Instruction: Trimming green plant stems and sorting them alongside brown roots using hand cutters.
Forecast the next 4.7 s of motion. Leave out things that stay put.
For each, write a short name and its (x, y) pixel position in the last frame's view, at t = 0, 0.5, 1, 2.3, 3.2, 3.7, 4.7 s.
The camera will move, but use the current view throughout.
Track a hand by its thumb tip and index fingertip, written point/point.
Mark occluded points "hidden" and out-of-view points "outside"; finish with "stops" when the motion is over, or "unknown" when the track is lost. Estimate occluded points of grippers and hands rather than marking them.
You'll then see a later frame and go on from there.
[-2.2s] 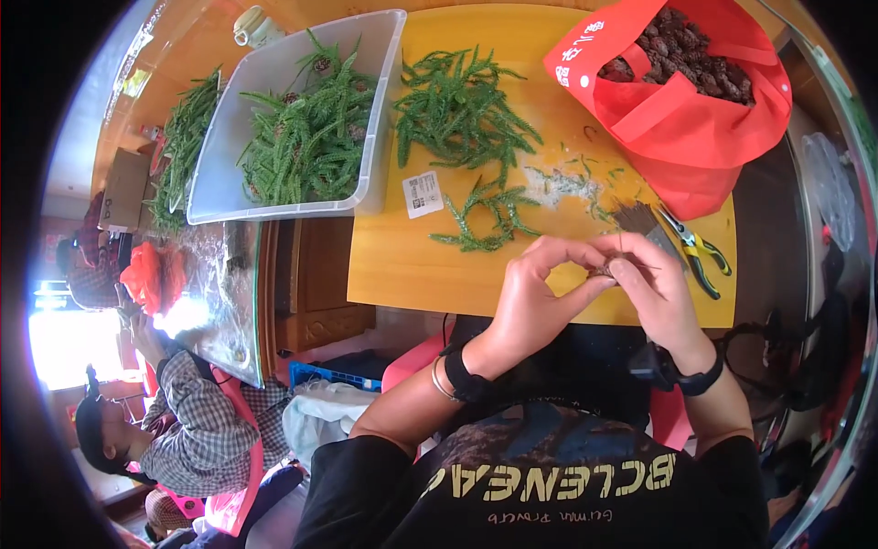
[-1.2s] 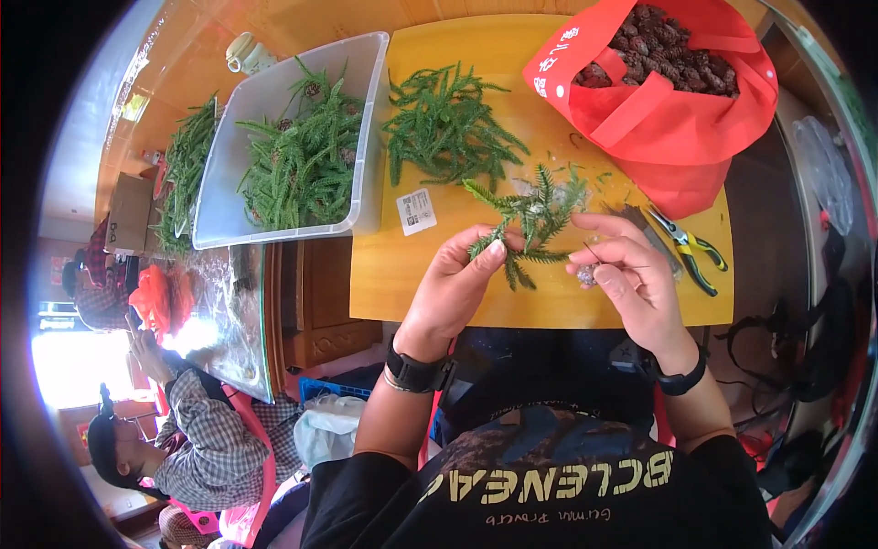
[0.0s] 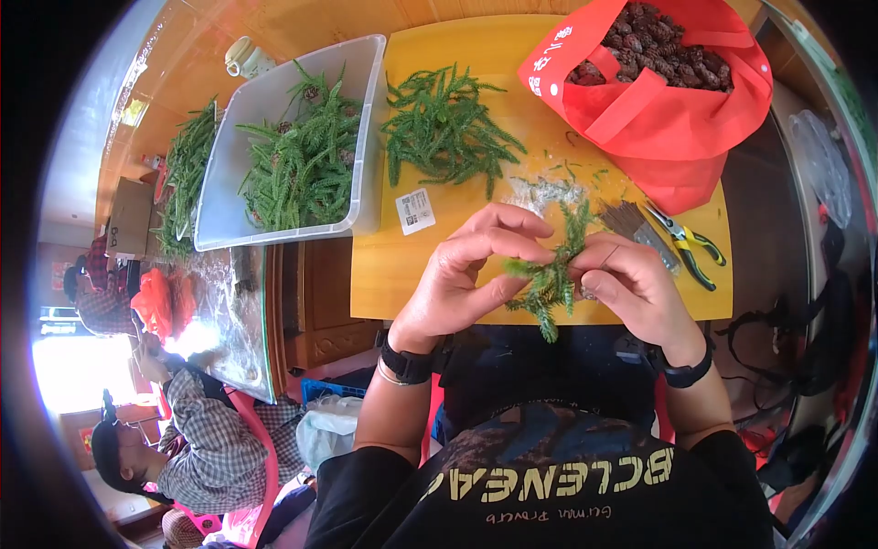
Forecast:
small brown pine cone with wire: (587, 290) hidden hidden hidden (593, 287) (568, 323) (581, 317)
small green sprig wreath: (551, 274) (549, 268) (557, 275) (568, 260) (572, 251) (569, 247) (563, 244)
left hand: (522, 282)/(546, 253) (500, 249)/(523, 256) (515, 251)/(533, 259) (539, 257)/(533, 237) (554, 263)/(544, 248) (541, 253)/(530, 242) (548, 259)/(534, 248)
right hand: (584, 277)/(575, 277) (582, 293)/(577, 282) (588, 288)/(583, 279) (637, 252)/(619, 253) (585, 299)/(592, 270) (564, 342)/(569, 309) (575, 336)/(584, 301)

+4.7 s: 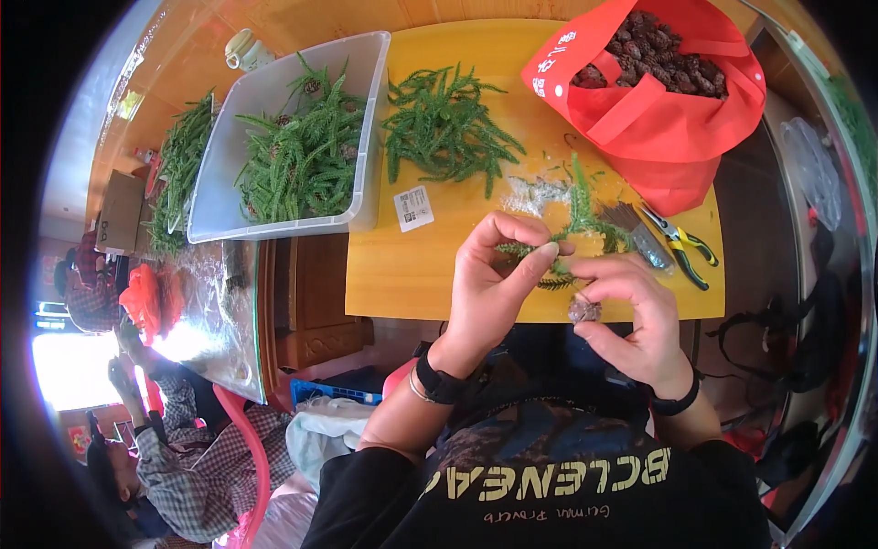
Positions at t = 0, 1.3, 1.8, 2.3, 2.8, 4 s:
small brown pine cone with wire: (584, 310) (589, 284) (586, 273) (587, 273) (589, 272) hidden
small green sprig wreath: (569, 237) (571, 257) (570, 262) (557, 271) (551, 274) (562, 283)
left hand: (552, 253)/(538, 243) (555, 271)/(544, 263) (564, 280)/(553, 271) (562, 281)/(557, 269) (561, 281)/(556, 270) (588, 310)/(570, 264)
right hand: (578, 330)/(588, 294) (583, 295)/(591, 268) (577, 286)/(580, 240) (572, 286)/(583, 254) (574, 284)/(589, 249) (579, 289)/(603, 251)

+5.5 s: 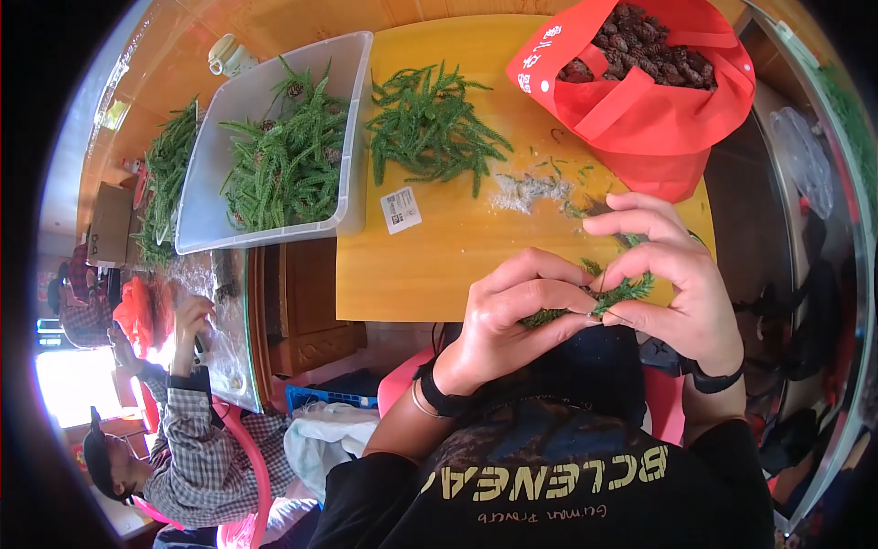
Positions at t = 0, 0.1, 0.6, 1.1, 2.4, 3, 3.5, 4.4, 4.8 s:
small green sprig wreath: (598, 298) (599, 300) (600, 296) (592, 293) (590, 286) (581, 293) (583, 285) (558, 337) (558, 349)
yellow and black pliers: (697, 240) (697, 240) (697, 240) (697, 240) (697, 240) (697, 240) (697, 240) (694, 241) (649, 308)
left hand: (587, 321)/(590, 304) (589, 324)/(592, 307) (592, 322)/(594, 311) (590, 310)/(587, 294) (589, 302)/(593, 286) (589, 301)/(586, 285) (580, 299)/(573, 282) (545, 325)/(536, 302) (553, 337)/(547, 314)
right hand: (609, 317)/(615, 290) (611, 322)/(616, 295) (608, 317)/(622, 297) (612, 294)/(626, 293) (617, 299)/(619, 287) (612, 294)/(618, 282) (659, 290)/(671, 241) (705, 263)/(712, 259) (656, 334)/(670, 314)

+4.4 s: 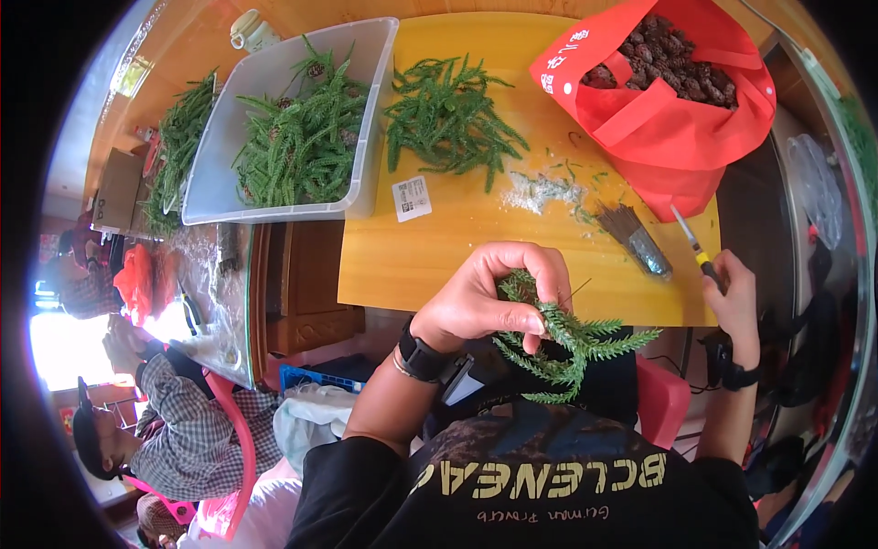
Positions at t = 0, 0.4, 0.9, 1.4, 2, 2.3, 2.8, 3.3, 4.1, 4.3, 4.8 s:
small green sprig wreath: (560, 339) (558, 351) (555, 357) (558, 327) (552, 257) (541, 193) (531, 224) (546, 287) (545, 318) (544, 286) (540, 304)
yellow and black pliers: (701, 257) (651, 318) (636, 321) (638, 307) (639, 270) (622, 254) (658, 263) (660, 245) (621, 289) (619, 277) (666, 237)
left hand: (548, 326)/(541, 301) (555, 338)/(551, 314) (553, 347)/(551, 326) (566, 319)/(558, 301) (557, 256)/(552, 241) (546, 216)/(550, 207) (533, 224)/(516, 210) (535, 271)/(526, 251) (555, 301)/(544, 279) (552, 280)/(544, 255) (541, 295)/(531, 277)
right hand: (709, 280)/(717, 276) (656, 346)/(671, 327) (642, 344)/(663, 324) (649, 332)/(666, 316) (656, 296)/(678, 291) (630, 286)/(656, 290) (655, 310)/(661, 293) (669, 288)/(668, 260) (630, 322)/(645, 300) (627, 314)/(641, 295) (671, 265)/(688, 258)

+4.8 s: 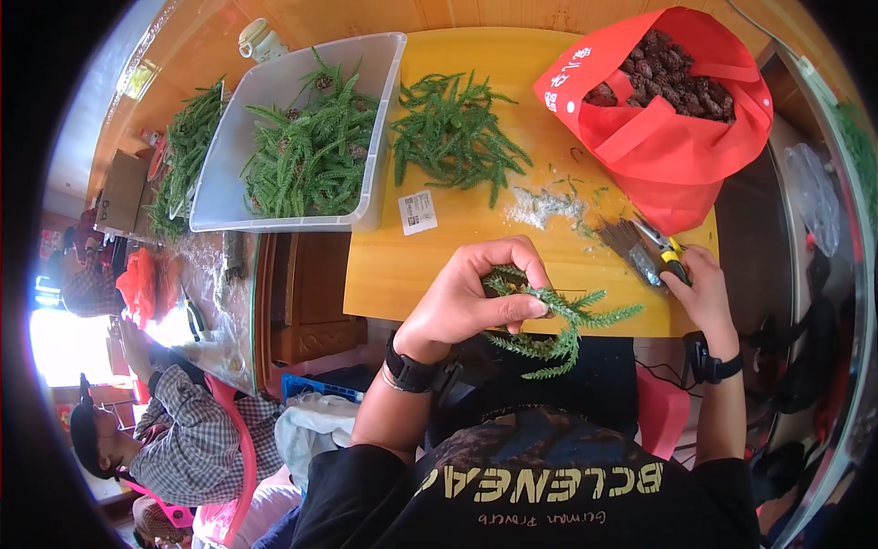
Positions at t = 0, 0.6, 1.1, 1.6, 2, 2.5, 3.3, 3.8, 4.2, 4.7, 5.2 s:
small green sprig wreath: (543, 316) (567, 366) (572, 362) (580, 346) (584, 320) (569, 337) (574, 324) (564, 354) (564, 360) (564, 351) (569, 351)
yellow and black pliers: (665, 250) (642, 226) stops
left hand: (545, 307)/(535, 290) (580, 356)/(576, 332) (583, 352)/(585, 326) (586, 347)/(588, 323) (578, 325)/(587, 306) (579, 331)/(578, 311) (577, 329)/(582, 313) (579, 345)/(579, 321) (580, 356)/(579, 335) (576, 342)/(574, 321) (583, 344)/(581, 323)
right hand: (670, 277)/(687, 270) (609, 330)/(599, 318) (616, 327)/(611, 322) (622, 329)/(630, 321) (632, 322)/(638, 295) (638, 320)/(614, 307) (632, 316)/(630, 306) (625, 336)/(618, 313) (627, 332)/(631, 319) (623, 334)/(622, 306) (632, 328)/(635, 314)

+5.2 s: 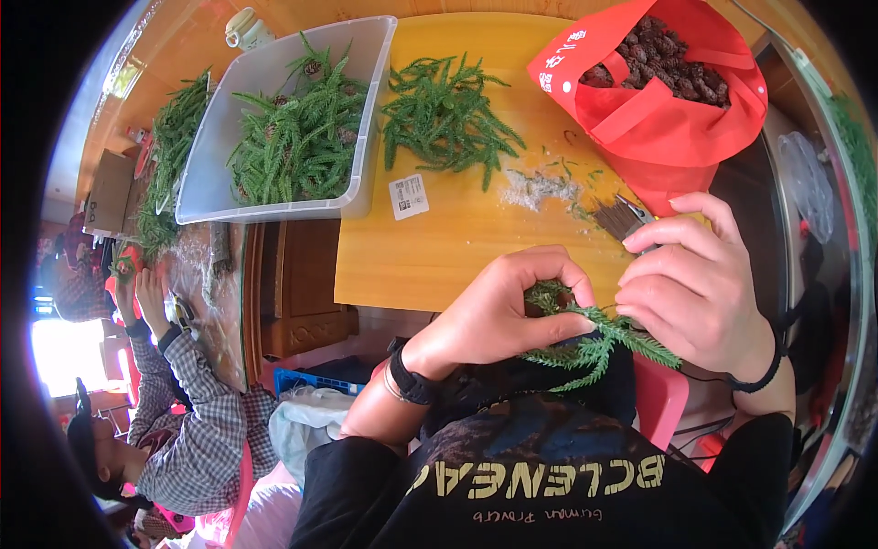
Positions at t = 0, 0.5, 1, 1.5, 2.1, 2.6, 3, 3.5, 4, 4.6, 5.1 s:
small green sprig wreath: (571, 335) (562, 345) (593, 284) (561, 346) (572, 302) (573, 309) (559, 322) (552, 341) (544, 350) (518, 369) (514, 367)
yellow and black pliers: (637, 211) (637, 211) (637, 211) (637, 211) (637, 211) (637, 211) (637, 211) (660, 232) (682, 237) (639, 315) (633, 312)
left hand: (584, 328)/(582, 306) (576, 339)/(574, 314) (574, 312)/(578, 294) (574, 336)/(570, 316) (568, 307)/(570, 285) (575, 307)/(569, 287) (562, 312)/(556, 293) (554, 299)/(563, 302) (563, 300)/(565, 316) (546, 304)/(543, 338) (542, 308)/(543, 340)
right hand: (634, 310)/(638, 296) (628, 321)/(623, 297) (632, 290)/(643, 276) (636, 309)/(633, 301) (628, 301)/(639, 273) (624, 288)/(629, 269) (666, 247)/(667, 211) (671, 258)/(672, 231) (691, 258)/(696, 258) (637, 351)/(656, 324) (631, 342)/(654, 322)

